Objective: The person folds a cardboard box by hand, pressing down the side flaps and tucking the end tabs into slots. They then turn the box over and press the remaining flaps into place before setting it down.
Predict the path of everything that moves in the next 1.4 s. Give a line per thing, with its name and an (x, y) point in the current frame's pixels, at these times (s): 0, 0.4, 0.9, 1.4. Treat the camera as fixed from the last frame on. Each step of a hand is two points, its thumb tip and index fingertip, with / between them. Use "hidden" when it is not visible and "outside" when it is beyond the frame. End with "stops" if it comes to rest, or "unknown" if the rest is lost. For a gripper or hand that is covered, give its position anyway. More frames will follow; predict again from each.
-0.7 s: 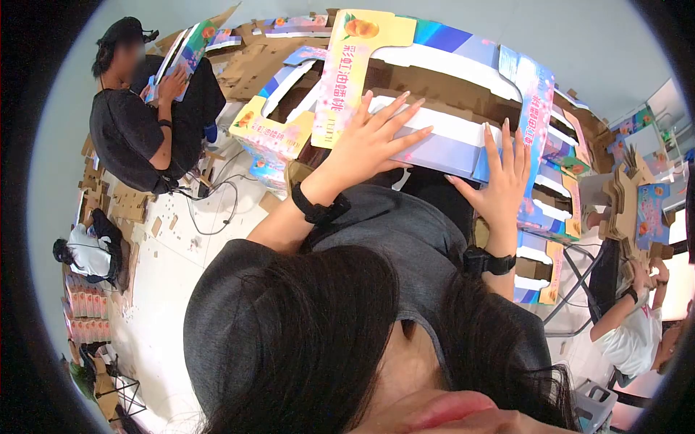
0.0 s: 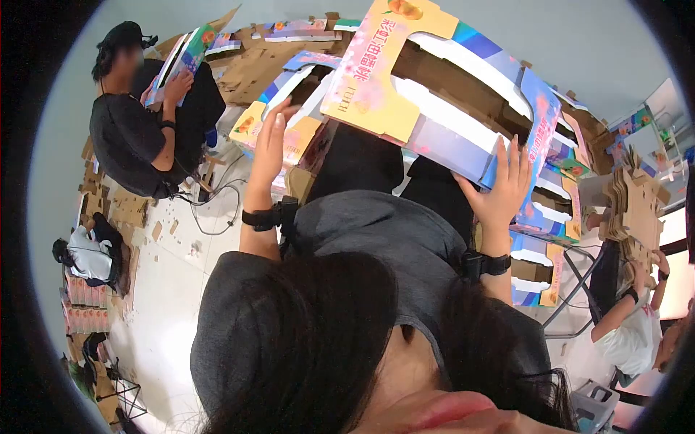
colorful peach-print cardboard box: (445, 97) (449, 92) (460, 97) (450, 83)
left hand: (285, 118)/(289, 101) (367, 139)/(386, 125) (409, 115)/(410, 110) (373, 136)/(374, 121)

